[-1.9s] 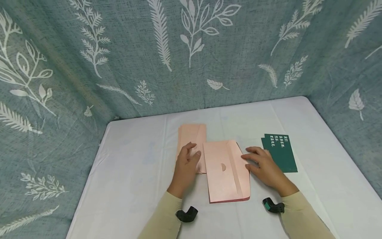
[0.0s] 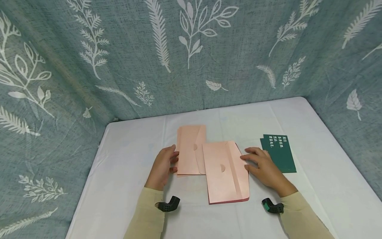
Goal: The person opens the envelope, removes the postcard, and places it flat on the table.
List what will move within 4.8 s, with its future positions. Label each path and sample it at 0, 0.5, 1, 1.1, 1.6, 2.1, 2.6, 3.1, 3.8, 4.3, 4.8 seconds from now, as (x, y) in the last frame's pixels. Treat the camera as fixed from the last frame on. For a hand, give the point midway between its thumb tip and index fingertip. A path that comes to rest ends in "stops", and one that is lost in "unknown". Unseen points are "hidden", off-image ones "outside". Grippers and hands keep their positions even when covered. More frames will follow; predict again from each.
pink envelope: (192, 149) (192, 148) (192, 148) (190, 147) (184, 141) (188, 143) (200, 151) (206, 156) (211, 163) (214, 167) (218, 168)
left hand: (169, 146) (173, 149) (173, 152) (172, 152) (167, 150) (171, 153) (181, 160) (186, 166) (191, 171) stops

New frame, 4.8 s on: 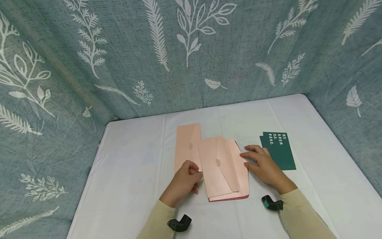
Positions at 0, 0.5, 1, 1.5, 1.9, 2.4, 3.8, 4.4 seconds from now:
left hand: (193, 170) (199, 161) (206, 169) (207, 172) (206, 173) unknown

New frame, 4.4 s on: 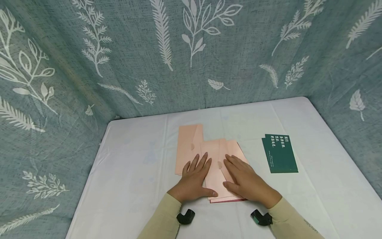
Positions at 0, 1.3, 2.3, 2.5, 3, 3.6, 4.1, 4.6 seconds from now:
right hand: (216, 169) (219, 166) (219, 164) (220, 163) (222, 161) (225, 158) stops

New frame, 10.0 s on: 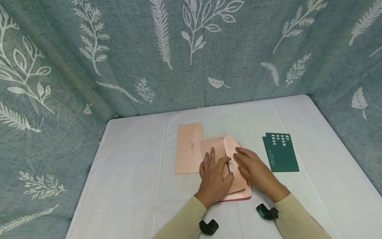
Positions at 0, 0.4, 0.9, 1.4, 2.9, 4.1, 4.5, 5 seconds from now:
green postcard with white text: (229, 167) (229, 167) (229, 167) (227, 164) (228, 163) (227, 158) stops
right hand: (228, 159) (226, 158) (220, 156) (218, 156) (218, 157) stops

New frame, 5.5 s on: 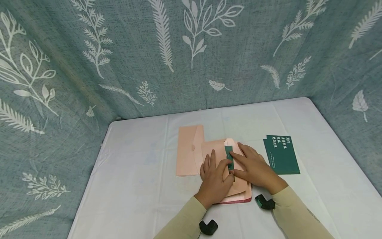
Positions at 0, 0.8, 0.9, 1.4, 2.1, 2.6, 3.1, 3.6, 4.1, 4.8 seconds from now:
green postcard with white text: (230, 159) (232, 160) (233, 160) (234, 160) (236, 160) stops
right hand: (222, 160) (227, 158) (228, 158) (231, 157) (235, 157) unknown

